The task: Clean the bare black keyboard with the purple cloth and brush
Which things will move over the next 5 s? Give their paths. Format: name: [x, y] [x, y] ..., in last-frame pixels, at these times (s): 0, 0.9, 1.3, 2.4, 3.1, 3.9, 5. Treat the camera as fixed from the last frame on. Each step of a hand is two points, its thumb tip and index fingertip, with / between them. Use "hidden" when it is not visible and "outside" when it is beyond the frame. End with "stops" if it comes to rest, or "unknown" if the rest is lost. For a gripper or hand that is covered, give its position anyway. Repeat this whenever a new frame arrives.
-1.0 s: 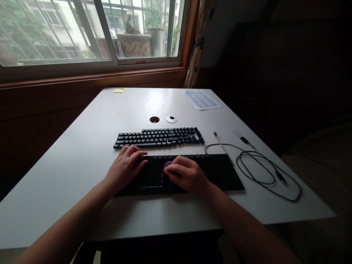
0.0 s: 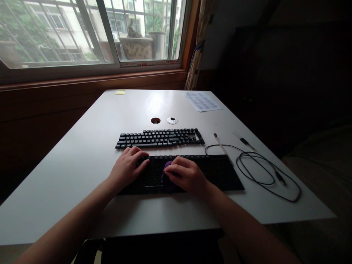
left hand: [149, 160]/[148, 157] [150, 161]/[149, 157] [149, 161]/[149, 157] [148, 161]/[149, 157] [149, 163]/[149, 157] [142, 168]/[150, 165] [137, 166]/[147, 165]

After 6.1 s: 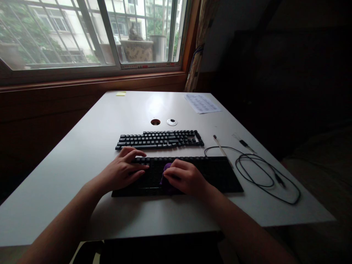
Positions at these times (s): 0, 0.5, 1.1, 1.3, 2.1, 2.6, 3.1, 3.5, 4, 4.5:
black keycap: [145, 133] [145, 133] hidden hidden [138, 131] [137, 129] [137, 128] [138, 130] [153, 160] [153, 161]
left hand: [142, 171]/[149, 169] [140, 158]/[146, 154] [143, 136]/[144, 132] [144, 135]/[145, 133] [137, 131]/[138, 130] [139, 131]/[140, 130] [138, 128]/[140, 130] [139, 133]/[141, 131] [150, 163]/[154, 159] [151, 164]/[155, 161]

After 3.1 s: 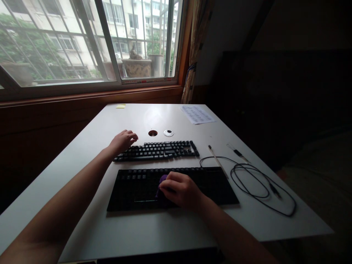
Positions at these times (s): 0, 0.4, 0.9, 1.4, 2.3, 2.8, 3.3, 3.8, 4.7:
black keycap: [135, 139] [136, 142] [148, 173] [149, 174] [148, 177] [146, 177] [146, 177] [146, 178] [149, 179]
left hand: [136, 140]/[138, 141] [136, 145]/[138, 143] [146, 175]/[150, 171] [147, 176]/[151, 173] [147, 179]/[148, 177] [146, 179]/[146, 176] [146, 179]/[145, 178] [147, 180]/[146, 177] [149, 183]/[149, 177]

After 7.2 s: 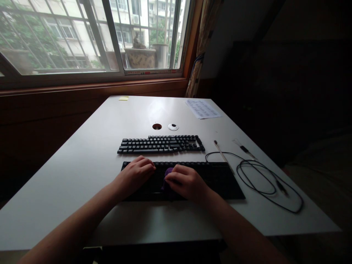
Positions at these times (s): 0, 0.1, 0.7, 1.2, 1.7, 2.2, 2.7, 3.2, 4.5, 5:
left hand: [154, 171]/[155, 173] [154, 172]/[155, 174] [154, 175]/[156, 176] [155, 173]/[157, 172] [153, 171]/[156, 165] [146, 171]/[154, 169] [150, 175]/[155, 171] [149, 175]/[154, 174] [150, 176]/[155, 175] [154, 175]/[156, 172]

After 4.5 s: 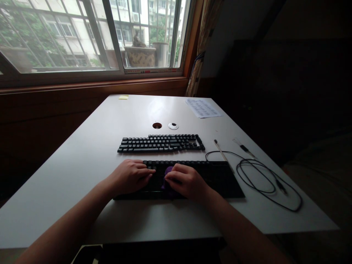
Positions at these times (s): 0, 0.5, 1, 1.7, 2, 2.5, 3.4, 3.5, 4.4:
left hand: [150, 175]/[155, 173] [154, 174]/[156, 171] [156, 175]/[153, 177] [153, 173]/[152, 174] [152, 173]/[155, 171] [152, 173]/[155, 171] [152, 172]/[155, 171] [152, 173]/[155, 172] [146, 169]/[148, 170]

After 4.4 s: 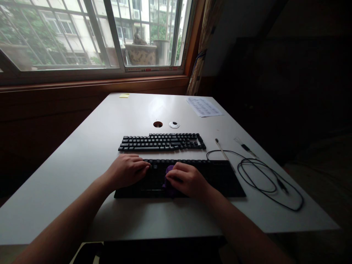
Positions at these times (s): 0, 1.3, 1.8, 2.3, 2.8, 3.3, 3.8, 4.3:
left hand: [147, 167]/[149, 168] [151, 172]/[156, 169] [152, 171]/[156, 169] [151, 172]/[156, 168] [151, 172]/[156, 169] [147, 141]/[149, 139] [150, 137]/[151, 135] [147, 132]/[147, 132]

